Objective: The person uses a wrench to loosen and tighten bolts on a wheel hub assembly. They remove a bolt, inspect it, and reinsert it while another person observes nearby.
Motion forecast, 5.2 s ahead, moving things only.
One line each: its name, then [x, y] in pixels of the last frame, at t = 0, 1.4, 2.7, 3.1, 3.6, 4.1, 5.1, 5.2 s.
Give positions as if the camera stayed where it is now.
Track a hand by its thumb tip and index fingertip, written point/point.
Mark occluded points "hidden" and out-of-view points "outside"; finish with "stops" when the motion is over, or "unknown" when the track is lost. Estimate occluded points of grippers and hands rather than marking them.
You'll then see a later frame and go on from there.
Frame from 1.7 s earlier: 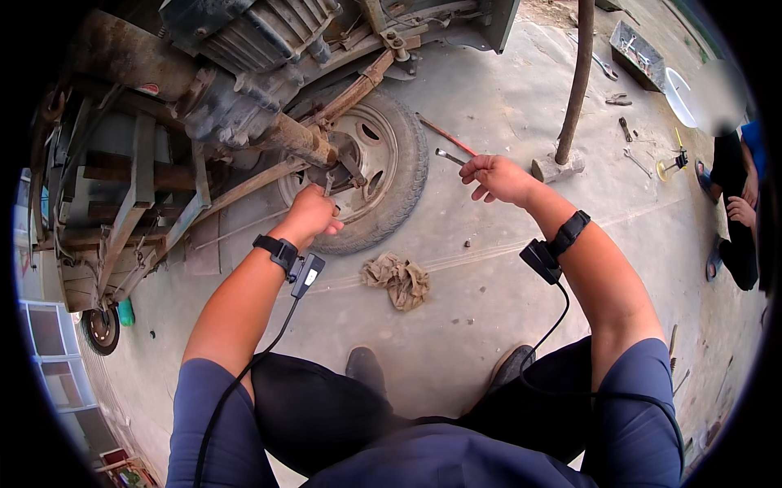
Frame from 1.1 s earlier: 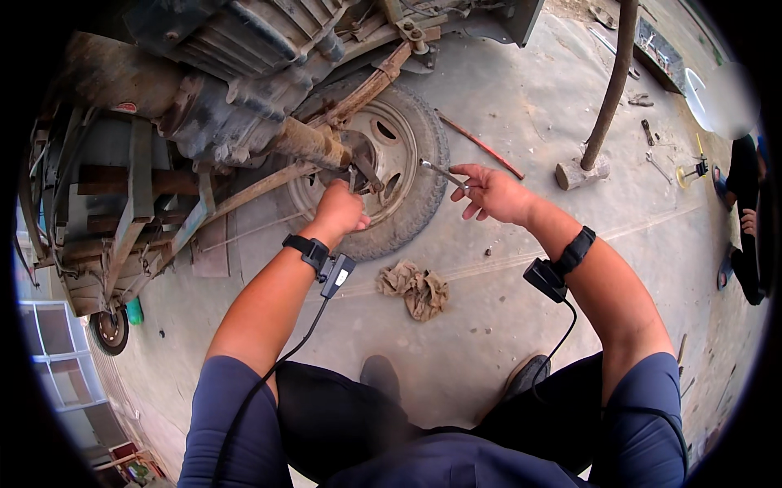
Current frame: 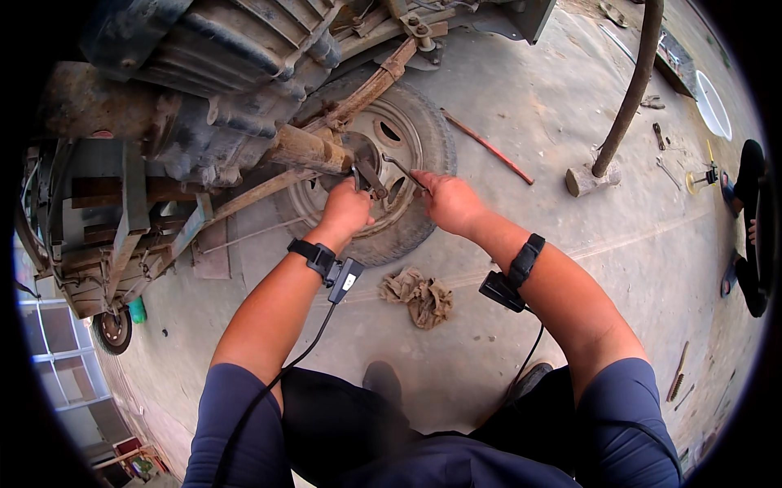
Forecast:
L-shaped socket wrench: [409, 174] [394, 172] [388, 171] [385, 168] [369, 158] [406, 185] [485, 246] [489, 240]
left hand: [366, 193]/[368, 184] [363, 198]/[357, 182] [361, 198]/[368, 187] [361, 197]/[367, 185] [361, 196]/[359, 185] [360, 196]/[351, 177] [351, 204]/[352, 187] [352, 204]/[352, 186]
right hand: [429, 196]/[412, 173] [418, 193]/[401, 173] [404, 190]/[390, 177] [400, 187]/[391, 176] [383, 173]/[376, 162] [363, 147]/[359, 140] [492, 236]/[479, 232] [494, 234]/[480, 230]

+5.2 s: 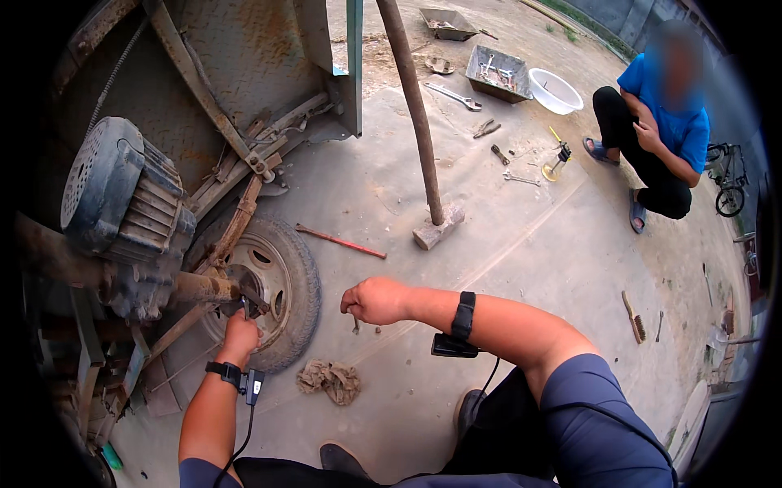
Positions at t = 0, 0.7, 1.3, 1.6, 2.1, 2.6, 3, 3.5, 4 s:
L-shaped socket wrench: [356, 320] [369, 300] hidden hidden hidden hidden hidden hidden hidden
small silver combination wrench: [246, 311] [260, 326] [277, 340] [282, 345] [284, 346] stops
left hand: [252, 325]/[249, 310] [266, 339]/[268, 341] [279, 350]/[278, 344] [280, 352]/[280, 346] [282, 355]/[280, 350] [281, 357]/[282, 354] [281, 359]/[282, 357] [294, 363]/[282, 360] [292, 361]/[283, 358]
right hand: [356, 313]/[347, 315] [371, 296]/[361, 297] [369, 305]/[363, 307] stops

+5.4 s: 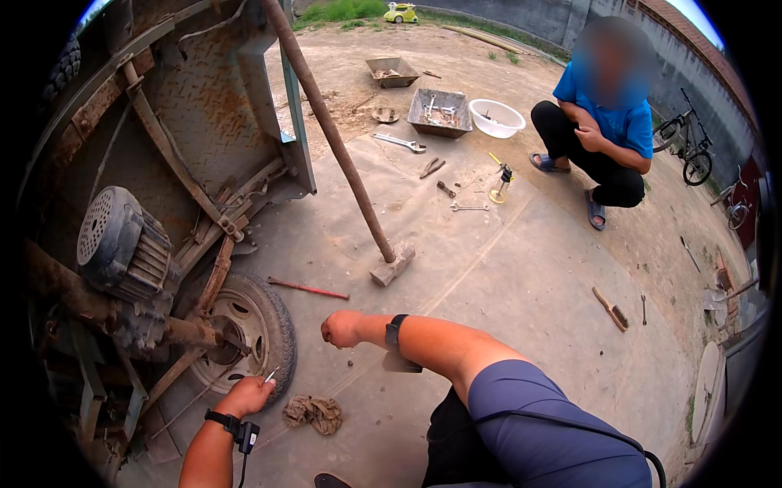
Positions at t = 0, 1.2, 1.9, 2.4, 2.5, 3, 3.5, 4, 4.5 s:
L-shaped socket wrench: hidden hidden hidden [334, 330] [328, 325] [292, 341] [287, 340] [272, 330] [251, 334]
small silver combination wrench: [269, 378] [268, 380] [260, 378] [242, 369] [232, 366] [224, 361] [229, 353] stops
left hand: [273, 383]/[269, 392] [273, 386]/[265, 390] [264, 383]/[258, 383] [245, 375]/[246, 378] [238, 374]/[239, 379] [229, 366]/[233, 368] [231, 359]/[232, 363] [235, 355]/[233, 359] [237, 355]/[234, 358]
right hand: [336, 340]/[332, 342] [337, 342]/[334, 344] [336, 342]/[332, 345] [336, 321]/[335, 327] [333, 316]/[331, 322] [315, 332]/[307, 334] [312, 334]/[302, 336] [293, 330]/[285, 329] [272, 340]/[262, 336]

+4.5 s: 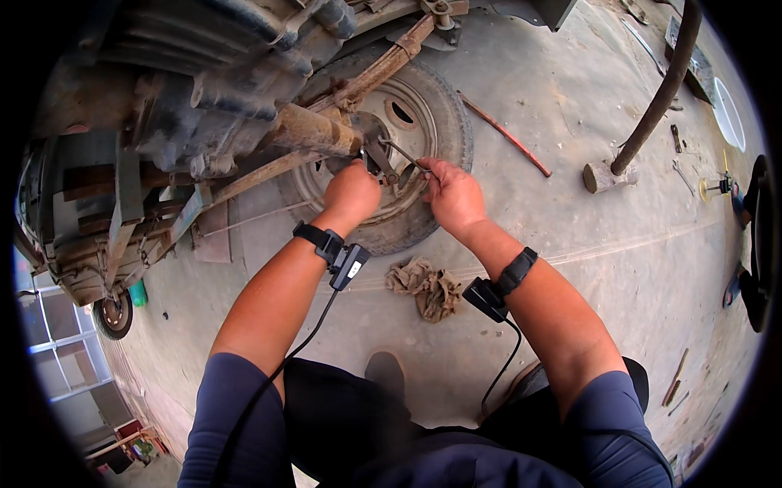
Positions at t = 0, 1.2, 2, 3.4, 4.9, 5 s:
L-shaped socket wrench: [407, 156] [402, 158] [401, 152] [393, 148] [443, 181] [450, 192]
small silver combination wrench: [365, 162] [366, 160] [365, 159] [365, 161] [352, 165] [347, 169]
left hand: [368, 174]/[361, 174] [368, 177]/[361, 175] [368, 174]/[362, 175] [370, 176]/[364, 173] [352, 177]/[352, 175] [353, 181]/[353, 181]
right hand: [434, 178]/[421, 166] [426, 182]/[413, 167] [413, 167]/[408, 157] [404, 166]/[402, 166] [470, 210]/[457, 200] [483, 217]/[467, 205]

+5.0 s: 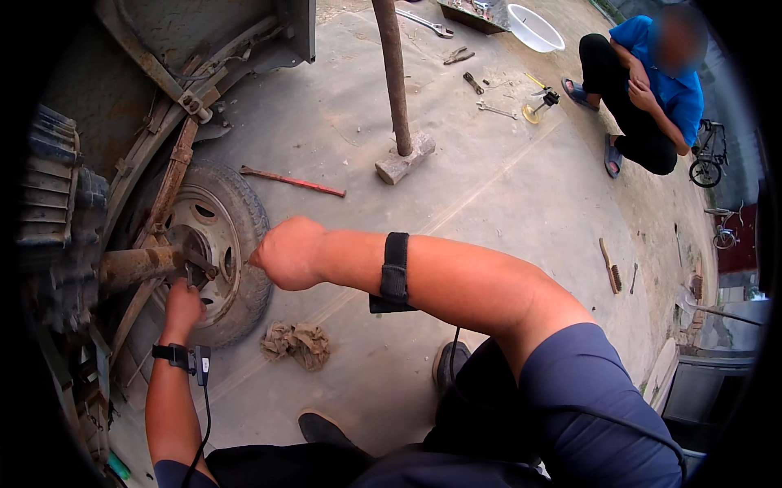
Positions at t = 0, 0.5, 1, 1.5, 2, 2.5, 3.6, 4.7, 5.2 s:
L-shaped socket wrench: [249, 262] [326, 230] hidden hidden hidden hidden [312, 255] stops
small silver combination wrench: [189, 278] [230, 298] [243, 326] [248, 337] [242, 330] [243, 326] [246, 324] [237, 318] [243, 320]
left hand: [198, 286]/[200, 286] [224, 307]/[222, 303] [246, 338]/[241, 328] [255, 348]/[239, 343] [255, 342]/[239, 341] [251, 340]/[241, 336] [253, 337]/[247, 338] [245, 329]/[237, 328] [252, 335]/[244, 332]
right hand: [283, 267]/[270, 265] [339, 236]/[329, 236] [344, 240]/[340, 240] [337, 247]/[336, 244] [341, 248]/[338, 248] [341, 248]/[338, 247] [320, 254]/[317, 253] stops

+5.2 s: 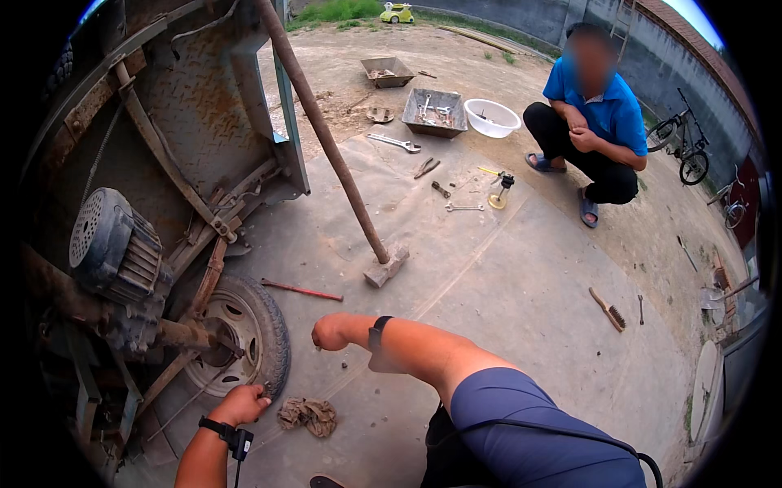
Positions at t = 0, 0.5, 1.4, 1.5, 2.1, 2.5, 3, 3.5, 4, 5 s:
small silver combination wrench: [263, 392] [251, 383] [253, 361] [255, 365] [270, 404] [270, 408] [269, 404] [247, 372] [264, 393] [191, 337]
left hand: [270, 403]/[263, 402] [261, 395]/[254, 397] [267, 373]/[264, 370] [269, 377]/[266, 373] [276, 414]/[271, 408] [275, 415]/[271, 409] [273, 415]/[269, 409] [262, 385]/[255, 383] [271, 404]/[266, 399] [196, 323]/[198, 316]

